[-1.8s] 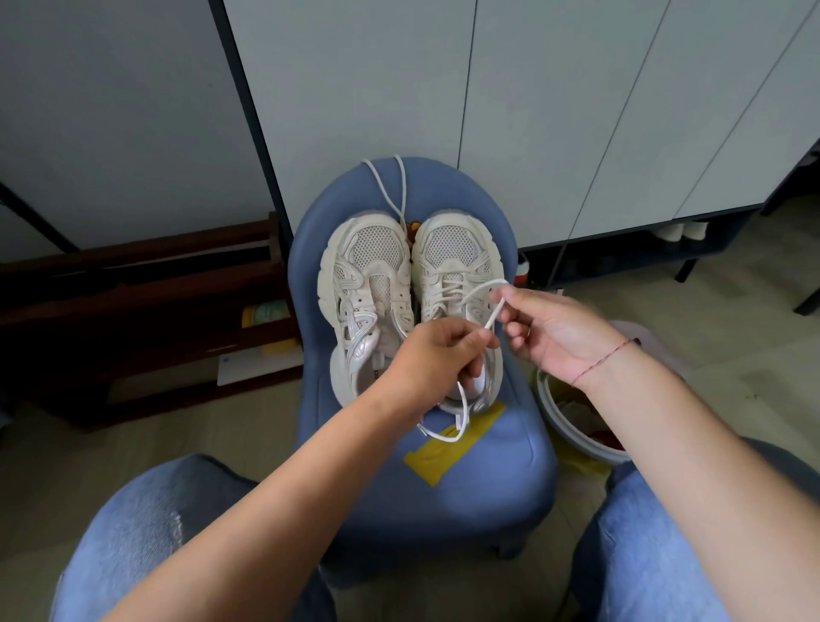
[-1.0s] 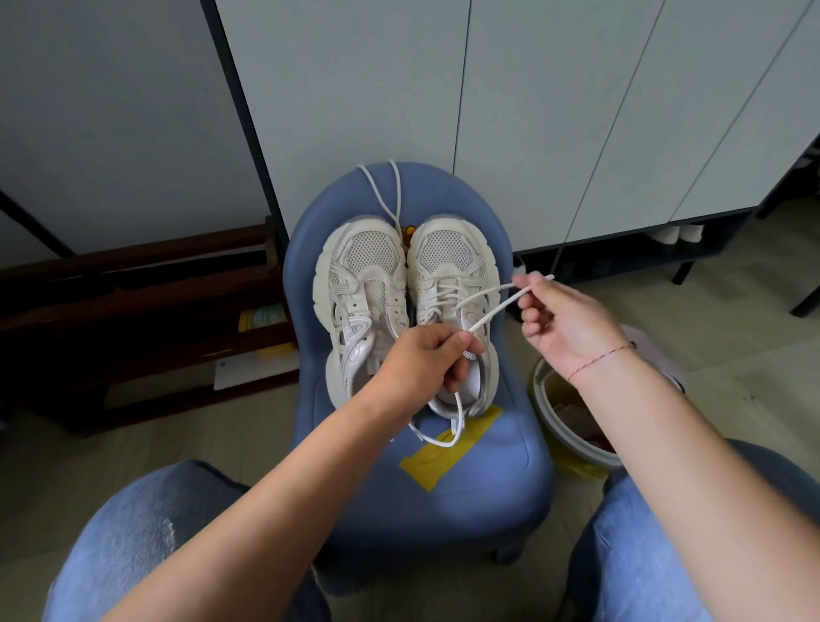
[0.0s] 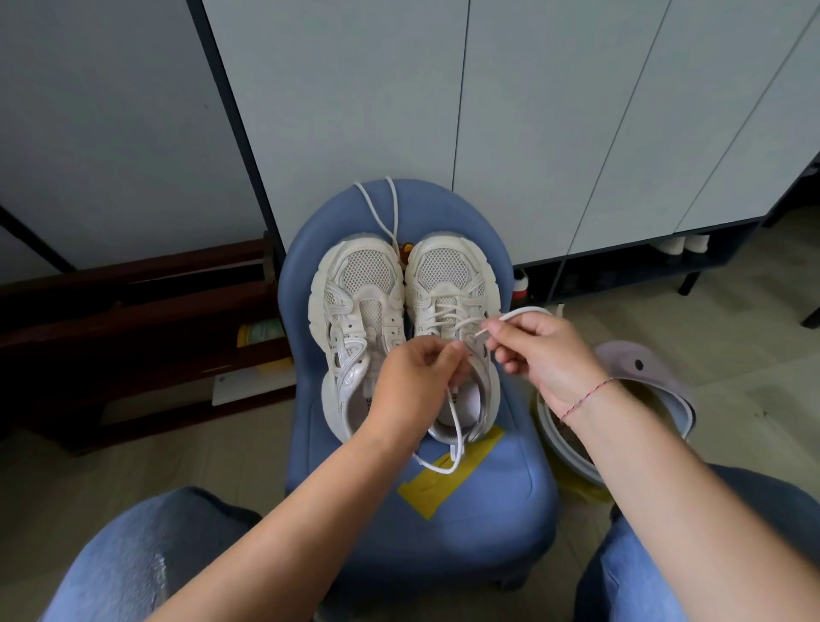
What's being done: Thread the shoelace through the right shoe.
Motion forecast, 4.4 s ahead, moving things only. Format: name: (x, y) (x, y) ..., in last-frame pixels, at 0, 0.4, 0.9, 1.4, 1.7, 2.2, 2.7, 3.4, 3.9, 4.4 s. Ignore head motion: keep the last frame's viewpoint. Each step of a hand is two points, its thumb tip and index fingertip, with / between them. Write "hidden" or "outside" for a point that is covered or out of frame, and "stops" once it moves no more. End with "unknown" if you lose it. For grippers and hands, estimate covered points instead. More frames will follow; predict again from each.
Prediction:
white shoelace: (493, 323) (493, 322) (493, 314) (486, 326) (476, 363) (473, 350) (478, 379) (487, 397) (467, 367) (470, 378)
left hand: (456, 340)/(467, 355) (450, 360)/(474, 345) (458, 353)/(471, 351) (460, 350)/(471, 352) (472, 395)/(483, 408) (467, 353)/(480, 357) (492, 423)/(501, 432) (503, 439)/(511, 464) (474, 374)/(491, 396) (479, 404)/(491, 433)
right hand: (486, 323)/(485, 335) (475, 326)/(474, 337) (471, 326)/(475, 334) (461, 364)/(472, 337) (474, 362)/(477, 338) stops

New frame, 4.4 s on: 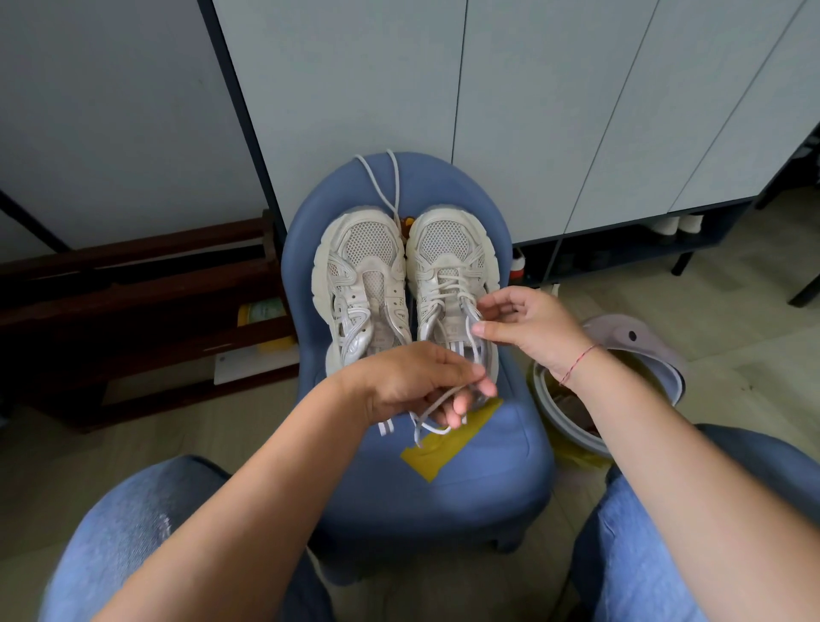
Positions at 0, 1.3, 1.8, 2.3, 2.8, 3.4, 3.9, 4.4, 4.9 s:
white shoelace: (471, 344) (459, 287) (437, 277) (438, 281) (443, 287) (447, 294) (450, 295) stops
white mesh sneaker, right foot: (452, 305) (455, 306) (451, 287) (451, 293) (451, 295) (452, 298) stops
left hand: (480, 367)/(492, 395) (432, 311)/(448, 316) (402, 276)/(409, 281) (420, 300)/(413, 285) (422, 298)/(413, 290) (425, 302)/(419, 306) (426, 307)/(419, 306) (427, 309)/(422, 300) (449, 322)/(428, 304)
right hand: (469, 329)/(476, 304) (486, 269)/(482, 259) (426, 315)/(426, 322) (431, 322)/(423, 336) (438, 335)/(419, 324) (440, 334)/(422, 317) (441, 330)/(425, 319) (434, 330)/(426, 325) (442, 335)/(432, 332)

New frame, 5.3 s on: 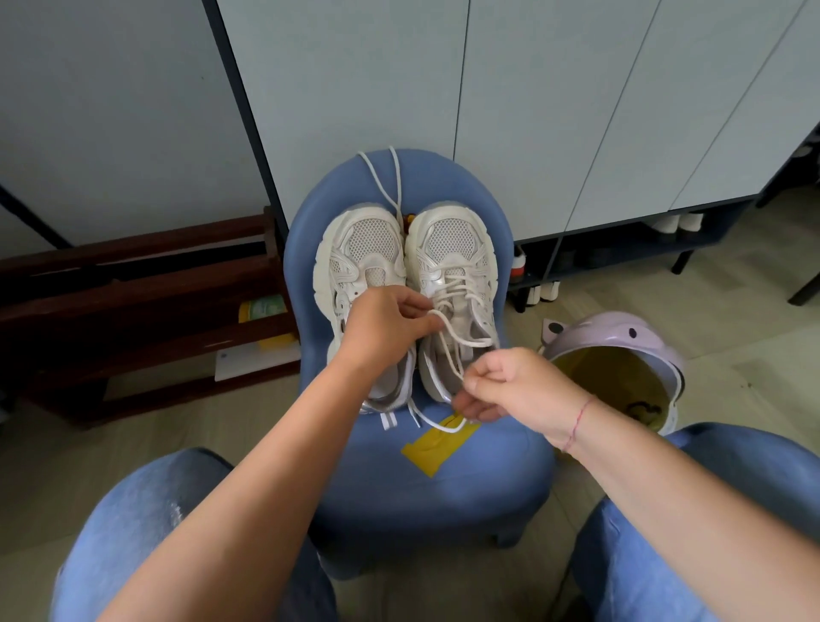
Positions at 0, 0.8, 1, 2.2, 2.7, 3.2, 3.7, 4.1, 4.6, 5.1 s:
white shoelace: (456, 341) (443, 359) (454, 355) (457, 353) (455, 352) (470, 327) (490, 289) (503, 294) (500, 298) (508, 296)
left hand: (443, 318)/(430, 305) (444, 316)/(434, 311) (445, 315)/(435, 308) (444, 313)/(435, 308) (448, 314)/(434, 309) (455, 285)/(450, 303) (476, 313)/(489, 323) (474, 314)/(489, 326) (479, 321)/(488, 329) (476, 331)/(495, 320)
right hand: (462, 381)/(457, 392) (447, 409)/(436, 432) (450, 387)/(441, 399) (470, 362)/(466, 375) (457, 383)/(457, 390) (476, 337)/(493, 345) (494, 298)/(475, 302) (538, 264)/(526, 268) (486, 306)/(476, 306) (504, 304)/(499, 303)

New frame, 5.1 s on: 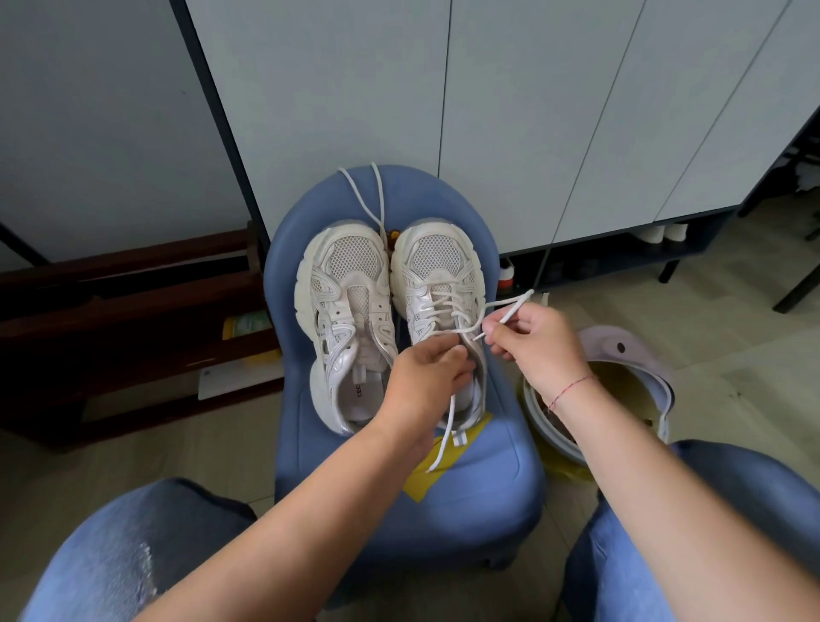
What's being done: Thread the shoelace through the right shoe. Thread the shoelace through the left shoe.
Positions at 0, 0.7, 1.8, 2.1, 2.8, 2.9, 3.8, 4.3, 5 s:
white shoelace: (493, 314) (482, 323) (469, 339) (469, 351) (476, 360) (478, 380) (471, 385) (471, 384) (445, 352)
white mesh sneaker, right foot: (439, 315) (438, 317) (439, 322) (440, 323) (440, 325) (438, 325) (440, 326) (439, 326) (420, 311)
left hand: (461, 351)/(480, 339) (459, 350)/(475, 345) (451, 362)/(460, 364) (463, 390)/(470, 393) (491, 402)/(500, 409) (499, 446)/(503, 457) (505, 403)/(519, 420) (492, 404)/(508, 430) (356, 289)/(297, 300)
right hand: (490, 322)/(484, 321) (487, 319)/(483, 319) (441, 356)/(459, 336) (463, 341)/(472, 330) (461, 342)/(471, 337) (460, 342)/(470, 335) (460, 339)/(469, 332) (458, 340)/(469, 332) (467, 308)/(470, 310)

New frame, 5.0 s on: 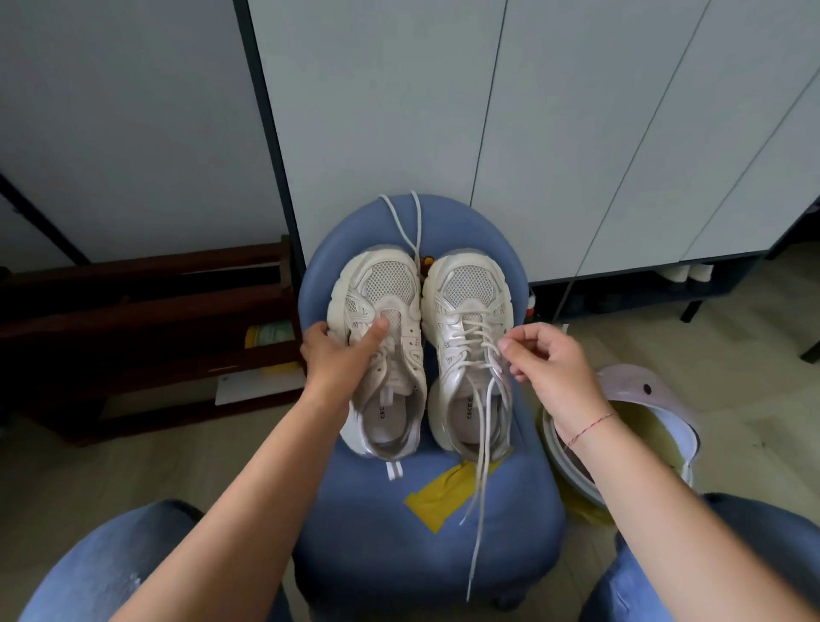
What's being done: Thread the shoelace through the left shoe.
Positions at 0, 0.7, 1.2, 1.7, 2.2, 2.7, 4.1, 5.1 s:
white shoelace: (415, 240) (413, 222) (428, 205) (477, 166) (470, 326) (447, 410) (434, 448) (413, 522)
white mesh sneaker, left foot: (382, 349) (371, 343) (369, 342) (344, 334) stops
left hand: (390, 313)/(328, 318) (372, 321)/(334, 322) (371, 318)/(335, 322) (377, 295)/(332, 253) (461, 350)/(473, 352) (457, 357)/(445, 388) (427, 319)/(435, 321) (385, 309)/(389, 319)
right hand: (499, 340)/(501, 342) (409, 223)/(423, 237) (429, 203)/(429, 219) (501, 124)/(516, 132) (500, 274)/(507, 285) (427, 357)/(430, 355) (476, 316)/(462, 320) (427, 302)/(421, 305)

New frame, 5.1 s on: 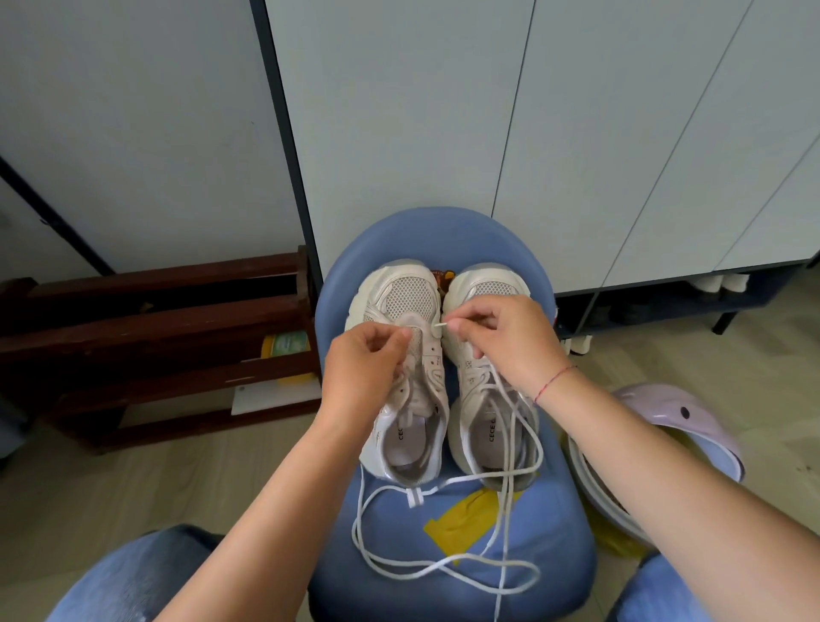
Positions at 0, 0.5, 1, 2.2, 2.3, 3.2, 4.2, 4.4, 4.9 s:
white mesh sneaker, left foot: (410, 372) (407, 380) (403, 351) (411, 364) (410, 365) (406, 365) (403, 363) stops
left hand: (405, 326)/(409, 338) (423, 338)/(434, 334) (438, 342)/(436, 346) (422, 348)/(423, 341) (418, 346)/(423, 340) (412, 342)/(426, 344) (423, 346)/(429, 350) (415, 373)/(421, 381) (434, 360)/(439, 382)
right hand: (450, 320)/(443, 324) (446, 318)/(442, 323) (449, 322)/(447, 324) (460, 322)/(458, 325) (453, 323)/(451, 327) (441, 326)/(444, 328) (437, 355)/(434, 330) (445, 349)/(439, 326) (442, 350)/(439, 333)

